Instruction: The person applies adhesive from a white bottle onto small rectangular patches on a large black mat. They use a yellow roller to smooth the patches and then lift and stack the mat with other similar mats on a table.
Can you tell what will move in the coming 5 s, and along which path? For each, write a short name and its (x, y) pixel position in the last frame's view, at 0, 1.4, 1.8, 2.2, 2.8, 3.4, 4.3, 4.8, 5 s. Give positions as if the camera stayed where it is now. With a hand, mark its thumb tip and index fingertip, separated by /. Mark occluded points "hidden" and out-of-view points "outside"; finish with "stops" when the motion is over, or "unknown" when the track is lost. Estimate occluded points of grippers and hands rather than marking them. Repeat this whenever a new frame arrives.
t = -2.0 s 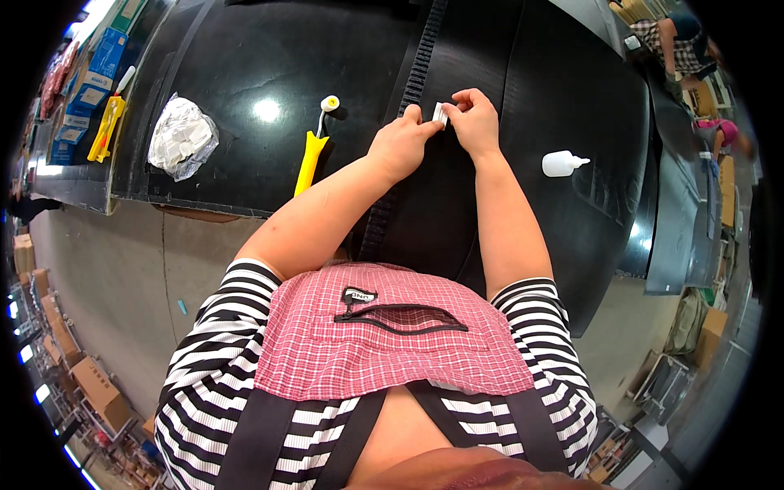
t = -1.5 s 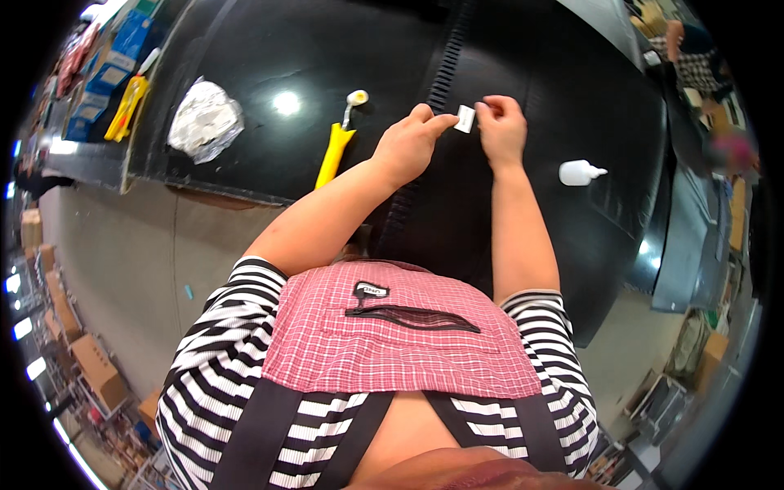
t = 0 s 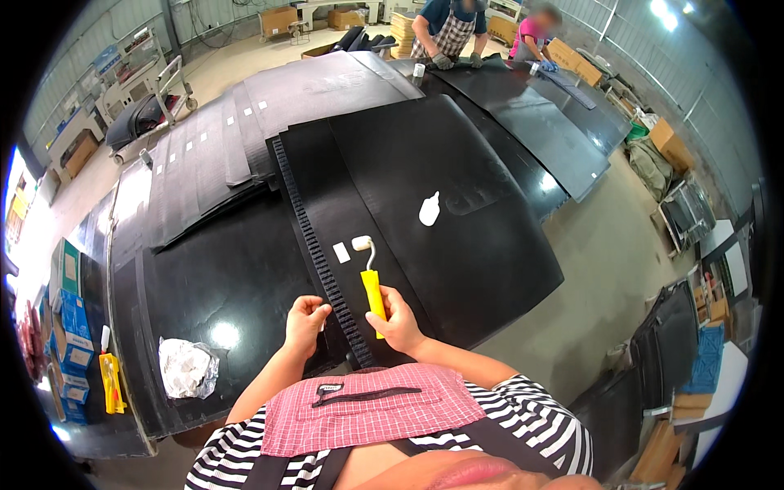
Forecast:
yellow-handled roller: (371, 283) (366, 299) (380, 278) (378, 277) (375, 281) (359, 272) (358, 252) stops
small white label patch: hidden (343, 307) (338, 311) (359, 323) (364, 324) stops
left hand: (330, 305)/(322, 299) (341, 316)/(337, 301) (337, 315)/(338, 311) (352, 331)/(359, 326) stops
right hand: (367, 315)/(372, 291) (347, 321)/(354, 312) (373, 302)/(374, 291) (380, 301)/(383, 279) (385, 304)/(381, 278) (370, 290)/(367, 272) (368, 270)/(365, 254) (365, 271)/(362, 256) (370, 276)/(366, 260)

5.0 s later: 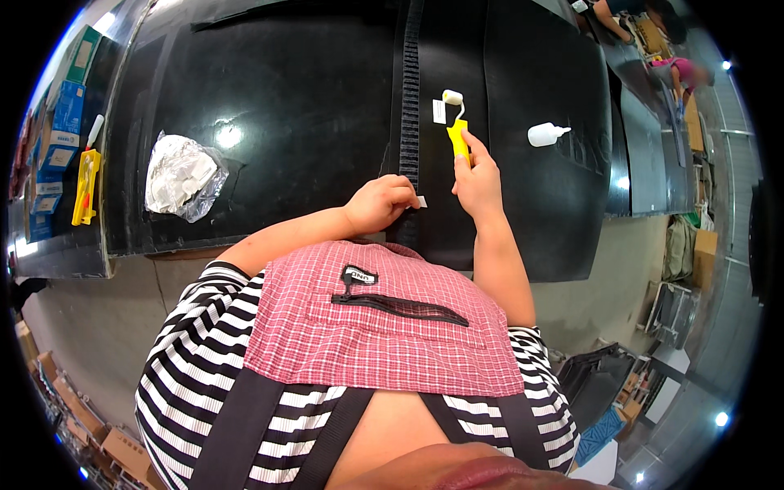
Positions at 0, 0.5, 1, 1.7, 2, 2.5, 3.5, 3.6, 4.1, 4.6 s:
yellow-handled roller: (458, 130) (448, 149) (455, 162) (449, 124) (475, 158) (424, 167) (410, 161) stops
white glue bottle: (545, 135) (545, 135) (545, 135) (545, 135) (545, 135) (545, 135) (547, 131) (554, 124) (538, 113) (534, 114)
small white label patch: (421, 201) (420, 202) (421, 201) (420, 201) (415, 191) (450, 177) (431, 172) stops
left hand: (406, 205)/(415, 206) (406, 205)/(414, 205) (406, 205)/(415, 206) (405, 204)/(415, 205) (402, 197)/(411, 196) (446, 190)/(449, 183) (429, 184)/(430, 172) stops
right hand: (458, 156)/(460, 136) (451, 172)/(455, 151) (459, 185)/(461, 163) (453, 143)/(457, 123) (472, 184)/(476, 171) (444, 212)/(453, 200) (542, 132)/(544, 126) (550, 125)/(551, 117) (527, 104)/(530, 108) (526, 104)/(519, 105)

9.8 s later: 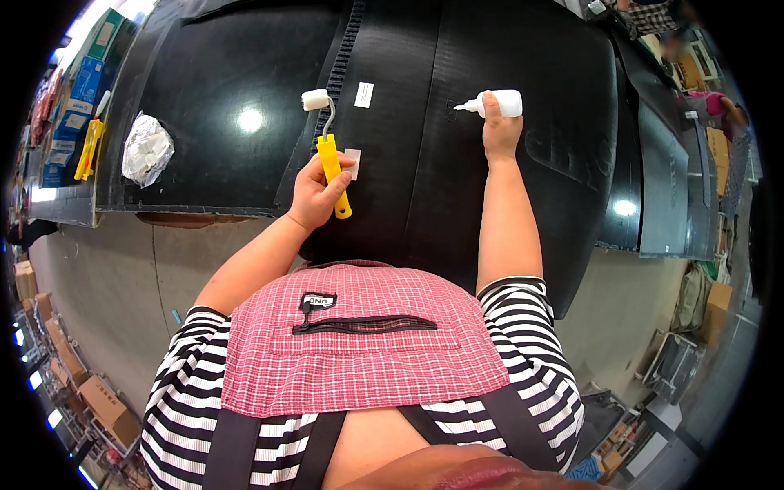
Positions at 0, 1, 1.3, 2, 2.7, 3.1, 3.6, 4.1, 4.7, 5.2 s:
yellow-handled roller: hidden (220, 186) (217, 202) (324, 168) (368, 156) (364, 154) (362, 154) (361, 153) (360, 153) (372, 144)
white glue bottle: (496, 104) (270, 111) (259, 113) (251, 117) stops
small white label patch: hidden (255, 181) (243, 197) (349, 164) (458, 141) (452, 131) (452, 117) (451, 113) stops
right hand: (486, 93)/(483, 96) (282, 96)/(269, 120) (269, 104)/(253, 124) (376, 155)/(358, 162) (464, 132)/(464, 127) (460, 124)/(459, 118) (462, 107)/(464, 108) (459, 105)/(460, 106) (462, 102)/(460, 102) (424, 189)/(432, 179)

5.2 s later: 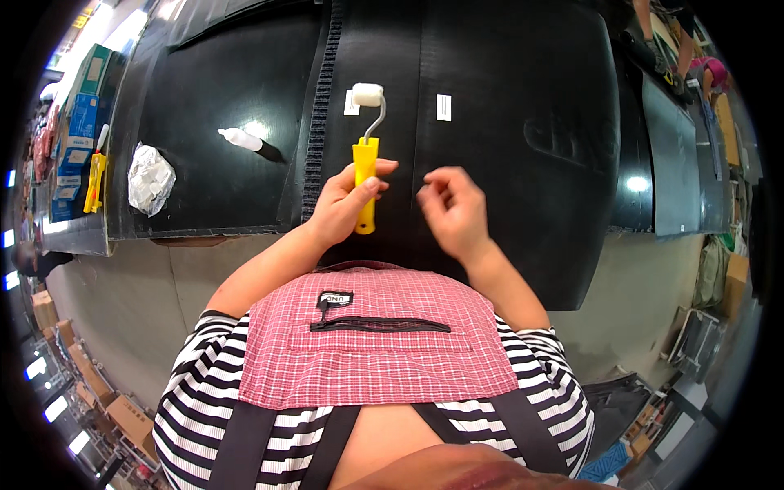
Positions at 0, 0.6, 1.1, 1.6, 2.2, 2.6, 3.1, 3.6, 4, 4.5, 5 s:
yellow-handled roller: (365, 152) (457, 146) (454, 127) (455, 135) (450, 155) (452, 142) (456, 123) (461, 112) (415, 153) (213, 194) (201, 167)
left hand: (376, 180)/(390, 166) (427, 208)/(432, 186) (426, 205)/(433, 187) unknown
right hand: (422, 193)/(429, 181) (458, 197)/(465, 158) (461, 164)/(468, 136) (460, 180)/(465, 150) (451, 200)/(458, 166) (455, 184)/(462, 151) (460, 163)/(465, 131) (467, 154)/(472, 118) (411, 215)/(428, 170) (367, 222)/(356, 199) (590, 194)/(597, 185)

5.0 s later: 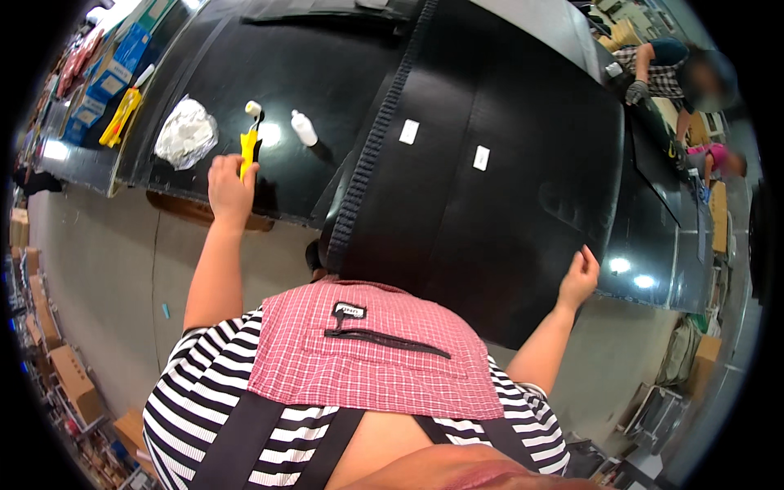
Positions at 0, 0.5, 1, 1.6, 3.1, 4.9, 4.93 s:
small white label patch: (409, 131) (406, 128) (410, 124) (414, 123) outside hidden hidden
small white label patch: (481, 158) (477, 155) (470, 152) (472, 151) outside hidden hidden
large black mat: (489, 174) (486, 171) (488, 176) (493, 189) outside (610, 330) (610, 330)
left hand: (255, 165)/(243, 161) (376, 195)/(356, 183) (374, 207)/(390, 193) (388, 205)/(375, 184) outside (514, 411)/(525, 406) (512, 418)/(523, 414)
right hand: (580, 253)/(586, 246) (584, 274)/(576, 281) (588, 269)/(584, 273) (586, 253)/(585, 251) (667, 66)/(672, 65) (466, 438)/(470, 434) (463, 445)/(467, 440)

